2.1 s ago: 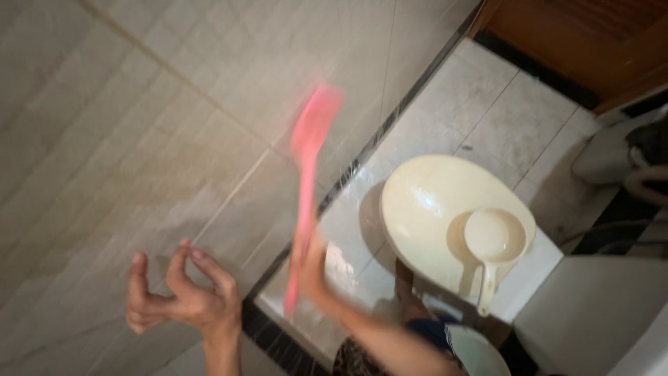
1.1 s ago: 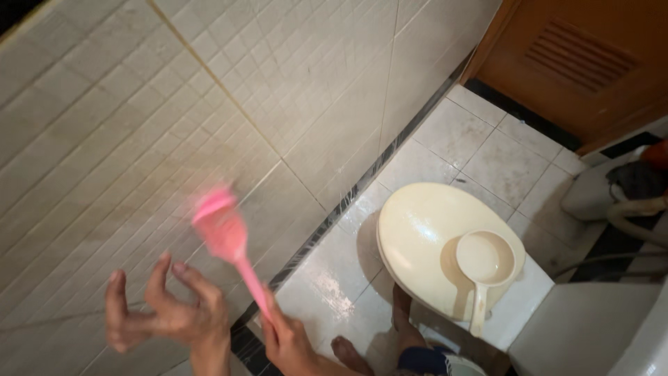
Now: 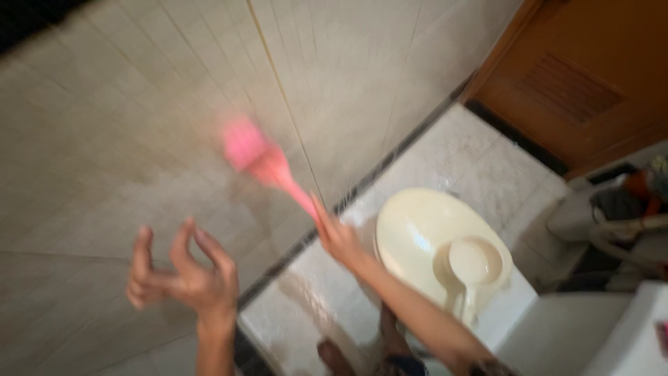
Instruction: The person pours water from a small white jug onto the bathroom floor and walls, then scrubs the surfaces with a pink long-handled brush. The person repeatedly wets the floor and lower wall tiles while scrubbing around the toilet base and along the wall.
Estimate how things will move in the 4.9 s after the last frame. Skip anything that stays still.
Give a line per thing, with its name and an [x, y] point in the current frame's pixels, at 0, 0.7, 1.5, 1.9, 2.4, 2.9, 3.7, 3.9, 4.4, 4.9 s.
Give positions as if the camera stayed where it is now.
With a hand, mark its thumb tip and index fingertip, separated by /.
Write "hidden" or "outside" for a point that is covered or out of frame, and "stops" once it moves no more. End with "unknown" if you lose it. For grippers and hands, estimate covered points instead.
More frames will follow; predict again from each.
pink long-handled scrub brush: [287, 184] [300, 165] [209, 293] [221, 201] [192, 270] [122, 301] [47, 241] [210, 292] [170, 304] outside
left hand: [200, 237]/[192, 231] [185, 231]/[178, 226] [50, 349]/[33, 347] outside [21, 361]/outside [41, 355]/[16, 353] outside outside outside/[83, 370] outside
right hand: [321, 222]/[321, 200] [332, 213]/[333, 189] [263, 305]/[243, 289] [259, 262]/[255, 234] [227, 305]/[215, 282] [192, 329]/[167, 318] [159, 303]/[132, 292] [243, 310]/[228, 289] [213, 320]/[193, 306] [141, 370]/outside

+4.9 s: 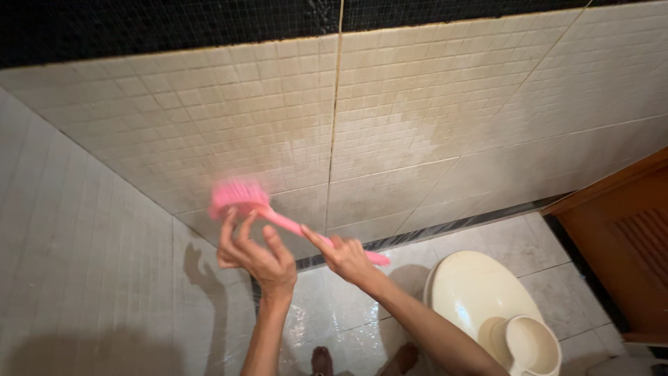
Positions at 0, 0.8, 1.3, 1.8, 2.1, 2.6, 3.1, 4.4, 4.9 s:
pink long-handled scrub brush: [282, 220] [296, 167] [303, 188] [326, 198] [338, 128] [293, 123] [341, 129] [288, 211] [314, 244]
left hand: [272, 228]/[255, 213] [292, 214]/[276, 193] [314, 199]/[314, 193] [350, 210]/[364, 215] [366, 178]/[378, 187] [329, 184]/[348, 187] [367, 176]/[377, 183] [304, 214]/[319, 218] [324, 247]/[339, 251]
right hand: [319, 237]/[296, 217] [338, 207]/[327, 180] [339, 221]/[329, 194] [363, 240]/[355, 208] [379, 205]/[380, 174] [358, 212]/[351, 182] [381, 206]/[383, 179] [327, 232]/[312, 211] [347, 265]/[335, 248]

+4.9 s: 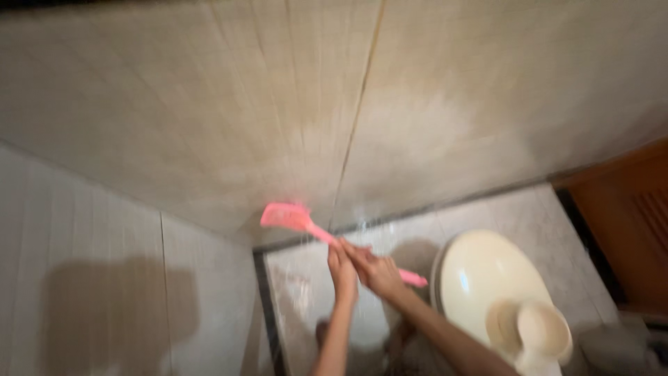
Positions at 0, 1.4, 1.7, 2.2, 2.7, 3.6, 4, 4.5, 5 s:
pink long-handled scrub brush: [319, 233] [367, 205] [322, 213] [406, 191] [452, 163] [488, 166] [523, 144] [623, 94] [595, 138]
left hand: [332, 238]/[348, 240] [382, 222]/[400, 226] [351, 228]/[363, 229] [411, 228]/[415, 230] [452, 201]/[451, 200] [529, 188]/[526, 180] [580, 157]/[570, 159] [656, 130]/[637, 132] [598, 160]/[590, 157]
right hand: [356, 257]/[343, 239] [401, 250]/[392, 237] [374, 250]/[359, 228] [390, 259]/[391, 248] [417, 228]/[417, 227] [470, 224]/[469, 222] [509, 195]/[505, 198] [582, 163]/[567, 162] [533, 188]/[518, 179]

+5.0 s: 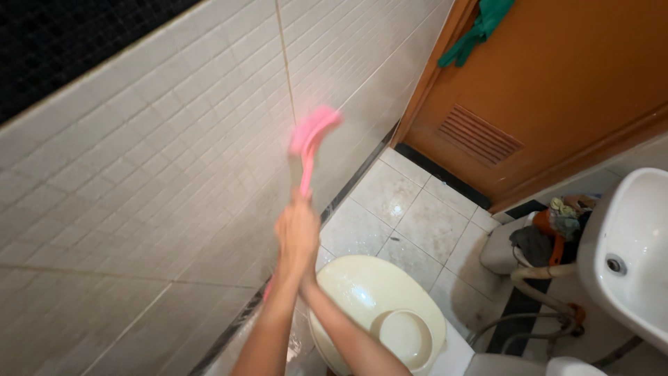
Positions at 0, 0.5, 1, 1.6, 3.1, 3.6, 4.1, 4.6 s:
pink long-handled scrub brush: [307, 175] [316, 196] [298, 237] [304, 228] [287, 269] [257, 316] [264, 287] [270, 275]
left hand: [303, 213]/[301, 208] [311, 231]/[308, 229] [302, 261]/[298, 258] [300, 252]/[294, 250] [203, 354]/[201, 350] [200, 374]/[200, 370] [218, 322]/[217, 308] [224, 327]/[224, 312]
right hand: [298, 245]/[287, 239] [304, 258]/[293, 255] [304, 276]/[293, 276] [300, 271]/[289, 271] [287, 282]/[283, 282] [262, 329]/[253, 339] [257, 310]/[253, 310] [258, 303]/[265, 289]

